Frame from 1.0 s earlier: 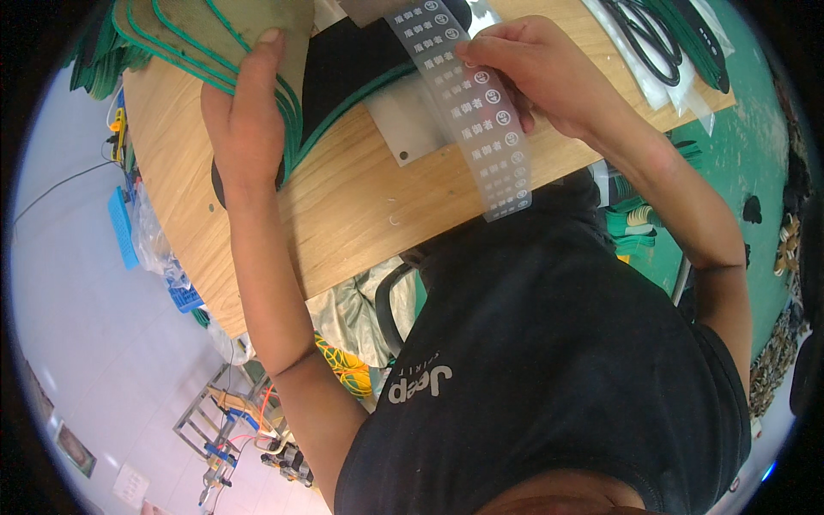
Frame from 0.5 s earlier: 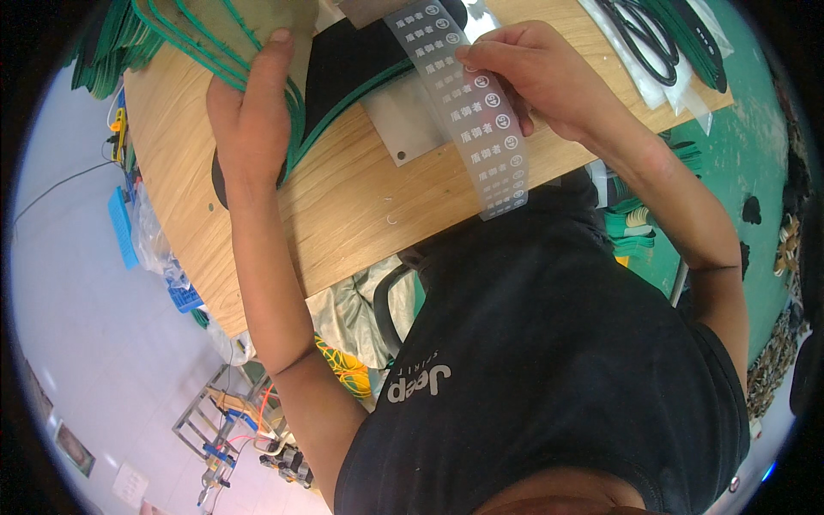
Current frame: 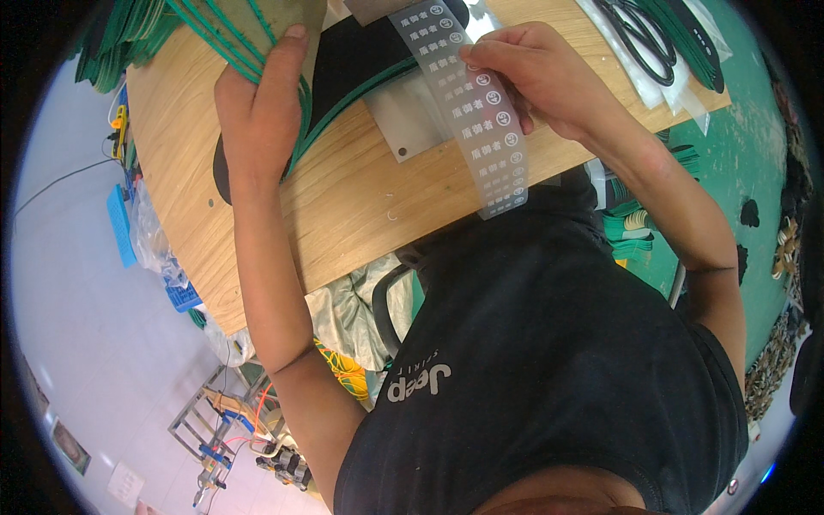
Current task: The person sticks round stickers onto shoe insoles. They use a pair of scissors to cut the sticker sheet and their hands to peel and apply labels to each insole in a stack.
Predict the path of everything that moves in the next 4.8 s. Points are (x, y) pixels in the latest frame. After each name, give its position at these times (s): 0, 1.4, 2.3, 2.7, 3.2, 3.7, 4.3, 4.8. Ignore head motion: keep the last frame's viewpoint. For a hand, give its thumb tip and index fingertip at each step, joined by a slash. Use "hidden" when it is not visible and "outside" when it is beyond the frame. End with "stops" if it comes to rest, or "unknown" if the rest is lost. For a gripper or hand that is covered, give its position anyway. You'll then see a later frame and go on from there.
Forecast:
stack of green-edged black insoles: (306, 88) (341, 61) (273, 92) (277, 94) (281, 90) (287, 88) (327, 63) (286, 64)
translucent sticker sheet with white logos: (476, 106) (504, 114) (471, 108) (476, 107) (471, 112) (477, 118) (470, 117) (488, 110)
left hand: (294, 30)/(298, 44) (379, 74)/(330, 55) (250, 71)/(230, 45) (253, 68)/(237, 47) (259, 62)/(243, 43) (263, 60)/(251, 44) (369, 85)/(324, 42) (322, 75)/(302, 54)
right hand: (465, 49)/(465, 77) (521, 34)/(517, 71) (452, 52)/(463, 84) (463, 46)/(468, 75) (458, 48)/(462, 80) (457, 49)/(462, 83) (460, 47)/(472, 84) (492, 17)/(484, 44)

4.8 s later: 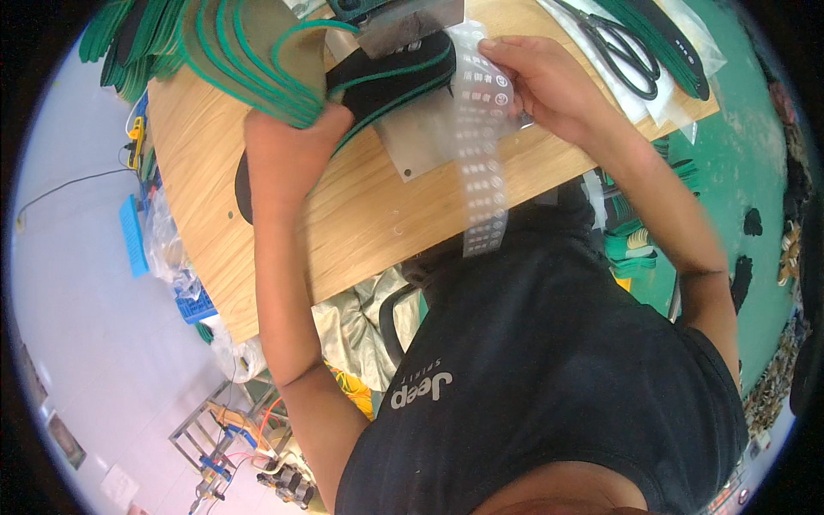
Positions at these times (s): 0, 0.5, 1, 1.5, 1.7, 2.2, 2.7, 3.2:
stack of green-edged black insoles: (303, 93) (292, 119) (294, 118) (299, 117) (303, 115) (319, 91) (314, 100) (326, 106)
translucent sticker sheet with white logos: (482, 135) (456, 153) (458, 156) (461, 158) (464, 164) (463, 167) (458, 152) (502, 133)
left hand: (334, 104)/(316, 84) (272, 106)/(252, 81) (277, 102)/(253, 77) (281, 102)/(261, 83) (285, 100)/(269, 86) (348, 100)/(326, 84) (340, 108)/(316, 91) (349, 115)/(318, 80)
right hand: (483, 49)/(477, 75) (450, 79)/(467, 109) (451, 77)/(466, 107) (450, 79)/(468, 108) (447, 79)/(464, 107) (447, 73)/(467, 108) (454, 97)/(469, 120) (505, 67)/(499, 84)

